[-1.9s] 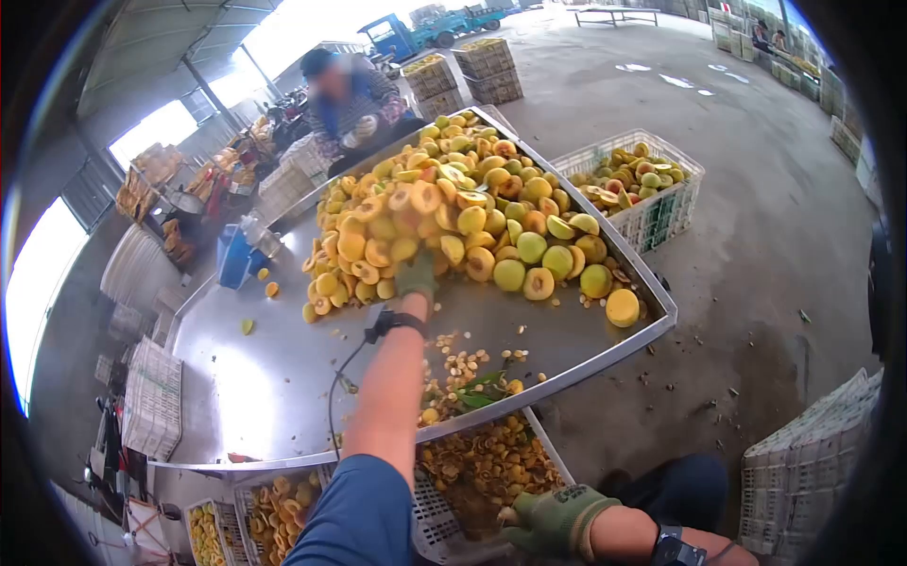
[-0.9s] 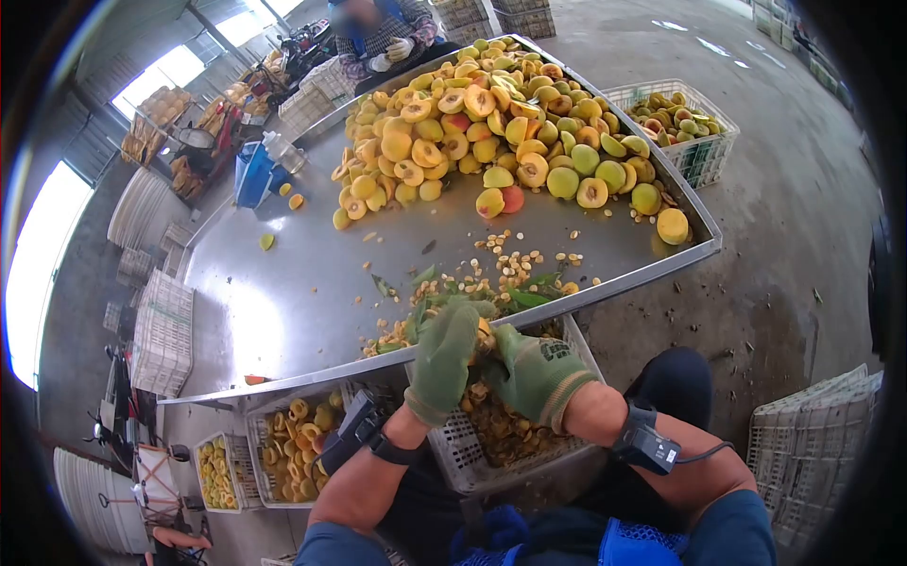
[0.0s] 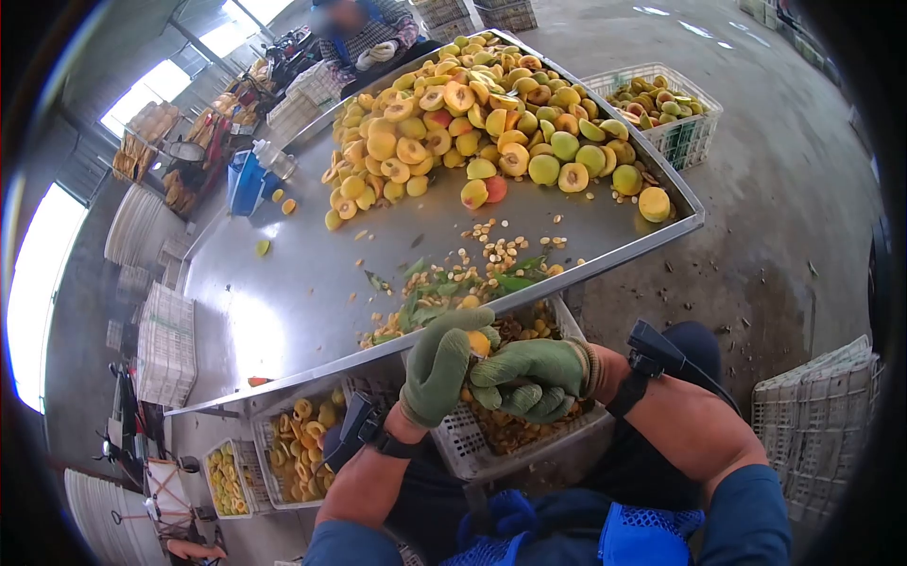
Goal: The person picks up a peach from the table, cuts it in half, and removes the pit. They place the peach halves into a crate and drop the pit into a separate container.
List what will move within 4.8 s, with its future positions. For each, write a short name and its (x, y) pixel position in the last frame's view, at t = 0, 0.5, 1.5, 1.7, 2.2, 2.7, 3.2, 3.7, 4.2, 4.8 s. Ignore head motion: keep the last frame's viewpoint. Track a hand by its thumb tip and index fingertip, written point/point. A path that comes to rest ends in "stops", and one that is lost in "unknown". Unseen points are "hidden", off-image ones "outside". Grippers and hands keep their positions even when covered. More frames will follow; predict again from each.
metal pitting tool: (478, 362) (498, 398) (542, 275) (507, 267) (491, 297) (492, 315) (500, 324) (494, 331) (505, 365) (535, 396)
orange-yellow peach half: (476, 344) (422, 356) hidden hidden hidden hidden hidden hidden hidden hidden
yellow peach half: (473, 194) (473, 194) (468, 207) (473, 260) (484, 286) (484, 296) (497, 309) (489, 317) (471, 333) hidden
left hand: (453, 336)/(478, 316) (381, 326)/(440, 319) (457, 179)/(485, 191) (456, 228)/(491, 237) (469, 272)/(488, 269) (471, 284)/(487, 279) (486, 289)/(503, 286) (476, 297)/(499, 289) (426, 301)/(479, 288) (282, 374)/(280, 373)
right hand: (478, 372)/(493, 401) (501, 418)/(522, 427) (537, 287)/(550, 294) (508, 284)/(521, 284) (486, 315)/(491, 297) (484, 337)/(492, 325) (492, 343)/(493, 346) (487, 352)/(503, 370) (495, 363)/(511, 390) (539, 406)/(551, 402)

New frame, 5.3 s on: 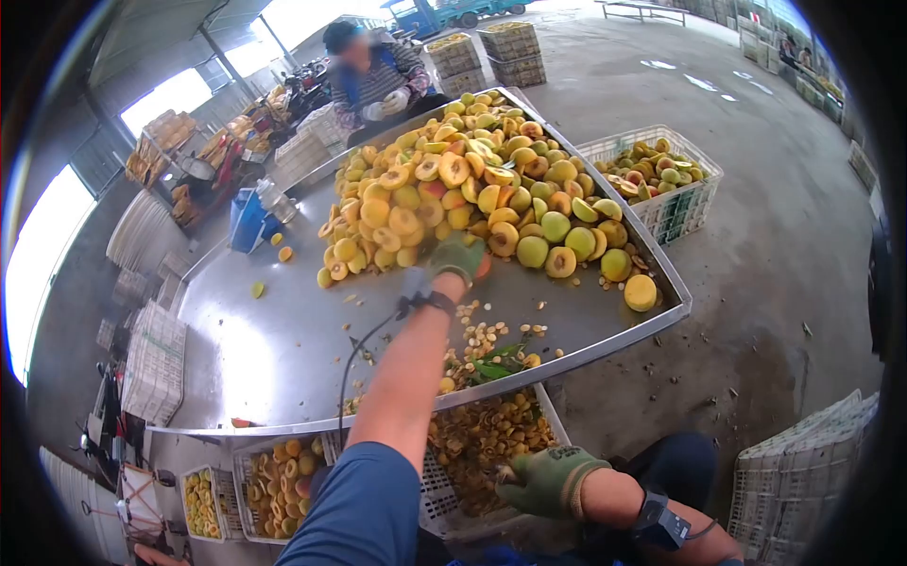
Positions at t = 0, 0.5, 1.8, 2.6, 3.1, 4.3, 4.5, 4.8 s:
metal pitting tool: (502, 474) (464, 397) hidden hidden (458, 427) (470, 433) (474, 438) (472, 448)
yellow-green peach half: (457, 303) (440, 385) (453, 404) (441, 410) (445, 408) (462, 418) (467, 422) (467, 433)
left hand: (478, 242)/(457, 234) (415, 358)/(449, 359) (439, 387)/(451, 376) (420, 387)/(437, 380) (438, 401)/(442, 386) (452, 411)/(463, 396) (456, 417)/(468, 407) (460, 427)/(471, 415)
right hand: (498, 482)/(520, 480) (459, 413)/(472, 406) (458, 435)/(469, 418) (448, 438)/(459, 424) (447, 445)/(449, 440) (462, 458)/(474, 471) (470, 466)/(484, 477) (465, 473)/(476, 484)

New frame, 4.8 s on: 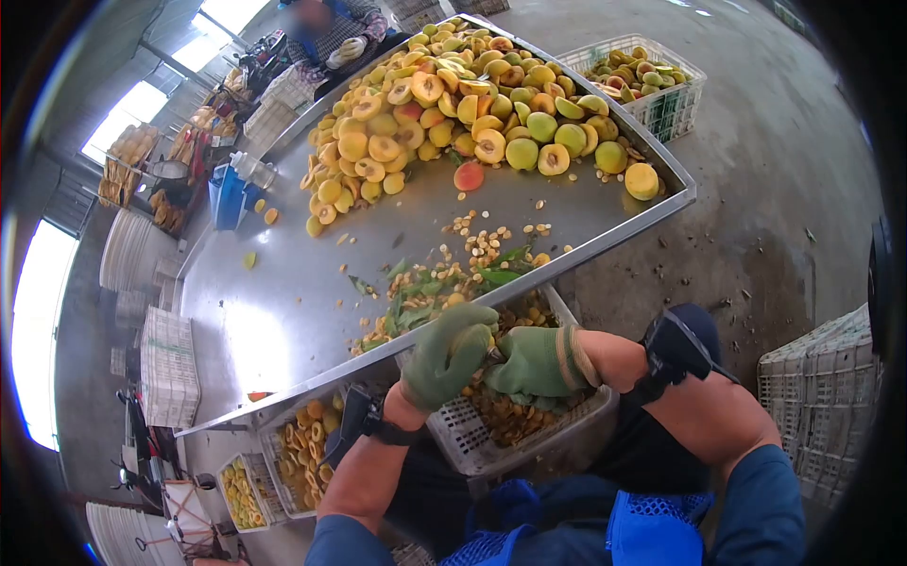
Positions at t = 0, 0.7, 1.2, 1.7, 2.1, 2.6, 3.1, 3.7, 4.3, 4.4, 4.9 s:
metal pitting tool: (495, 355) (501, 361) (497, 363) (493, 366) (487, 377) (501, 387) (523, 352) (491, 269) (482, 313) (481, 317) (492, 377)
yellow-green peach half: (486, 341) (472, 342) (478, 345) (478, 339) (462, 342) (310, 407) hidden hidden hidden hidden hidden
red-skinned peach half: (469, 175) (469, 175) (469, 175) (469, 175) (469, 175) (469, 175) (469, 175) (460, 260) (469, 288) (466, 291) (442, 358)
left hand: (477, 334)/(487, 320) (479, 346)/(485, 314) (469, 348)/(477, 309) (471, 340)/(491, 313) (447, 336)/(473, 301) (293, 397)/(294, 384) (461, 185)/(441, 172) (437, 246)/(464, 227) (449, 279)/(468, 264) (450, 286)/(462, 263) (426, 340)/(442, 326)
right hand: (492, 386)/(505, 398) (498, 393)/(511, 405) (496, 403)/(510, 418) (483, 402)/(487, 414) (489, 411)/(491, 434) (502, 414)/(521, 401) (519, 374)/(538, 363) (490, 293)/(500, 283) (475, 338)/(486, 325) (470, 342)/(481, 337) (507, 395)/(532, 426)

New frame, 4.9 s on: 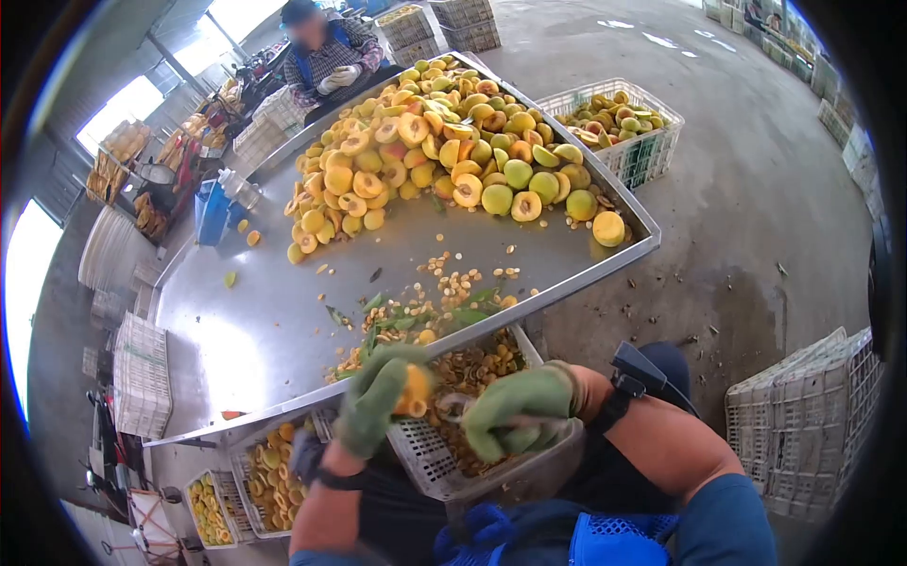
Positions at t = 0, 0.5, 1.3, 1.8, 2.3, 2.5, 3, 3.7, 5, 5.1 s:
metal pitting tool: (458, 408) (501, 368) (524, 302) (443, 353) (444, 375) (457, 375) (456, 381) (488, 420) (439, 330) (435, 338)
yellow peach half: (526, 207) (526, 207) (452, 282) (435, 348) (436, 359) (445, 356) (448, 363) (308, 428) hidden hidden
left hand: (399, 372)/(414, 360) (351, 333)/(340, 317) (467, 269)/(464, 256) (418, 329)/(437, 321) (416, 339)/(436, 336) (424, 338)/(445, 335) (426, 350)/(444, 339) (305, 412)/(303, 403) (406, 320)/(410, 298) (395, 328)/(405, 308)
right hand: (471, 424)/(494, 453) (504, 381)/(514, 375) (511, 313)/(517, 324) (444, 373)/(454, 361) (437, 398)/(443, 392) (449, 398)/(459, 396) (452, 405)/(465, 422) (491, 434)/(503, 431) (433, 349)/(446, 340) (428, 354)/(445, 350)

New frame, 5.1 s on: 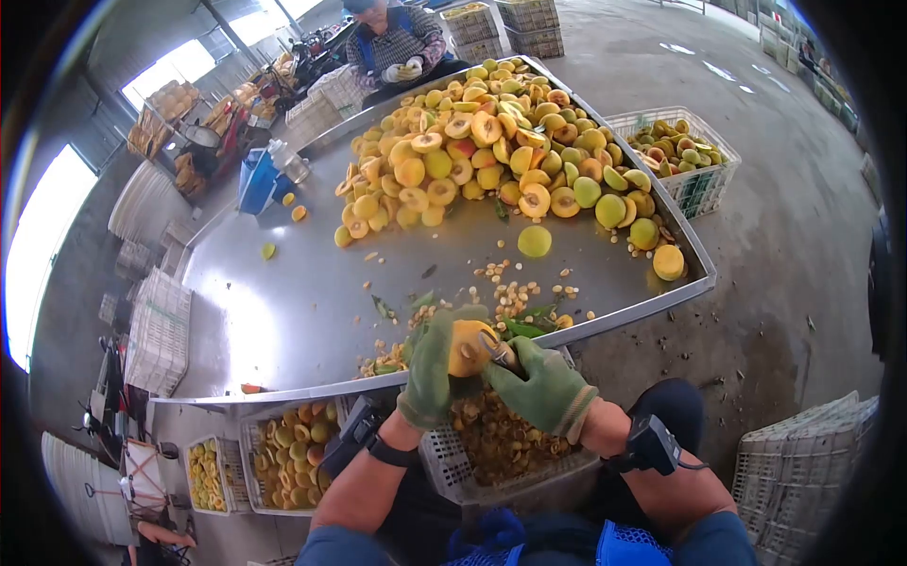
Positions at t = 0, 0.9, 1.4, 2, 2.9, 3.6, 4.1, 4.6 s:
metal pitting tool: (499, 351) hidden hidden hidden hidden (493, 396) (488, 414) (485, 430)
large yellow peach half: (469, 347) (479, 358) (479, 356) (477, 363) (474, 362) (480, 377) (484, 386) (382, 381)
left hand: (458, 336)/(469, 315) (468, 346)/(482, 338) (460, 345)/(472, 339) (472, 365)/(474, 349) (464, 346)/(475, 338) (490, 378)/(498, 350) (494, 383)/(510, 349) (354, 354)/(395, 340)
right hand: (490, 367)/(505, 365) (483, 395)/(499, 383) (475, 394)/(488, 390) (473, 397)/(487, 393) (475, 399)/(487, 392) (481, 418)/(489, 411) (486, 424)/(503, 449) (478, 444)/(500, 456)

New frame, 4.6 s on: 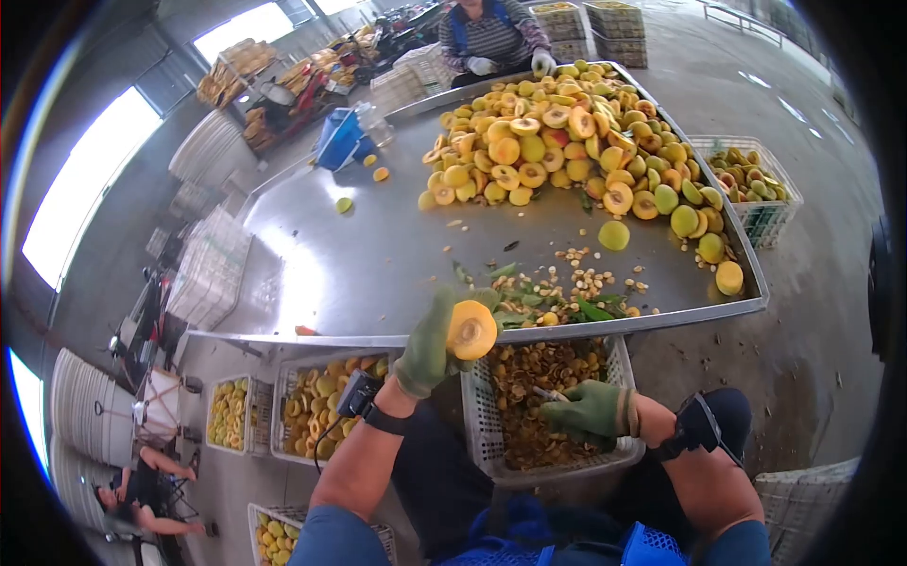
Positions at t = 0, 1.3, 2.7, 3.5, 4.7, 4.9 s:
metal pitting tool: (551, 396) (651, 315) (583, 348) (579, 367) (588, 377) (588, 384)
green peach half: (614, 235) (621, 232) (570, 328) (567, 346) (572, 351) (575, 357)
left hand: (451, 296)/(486, 294) (628, 238)/(614, 215) (581, 319)/(587, 309) (581, 342)/(588, 334) (589, 346)/(595, 340) (591, 350)/(594, 348)
right hand: (544, 408)/(558, 426) (639, 334)/(646, 338) (580, 361)/(589, 349) (577, 380)/(577, 373) (570, 396)/(571, 415) (570, 403)/(570, 420)

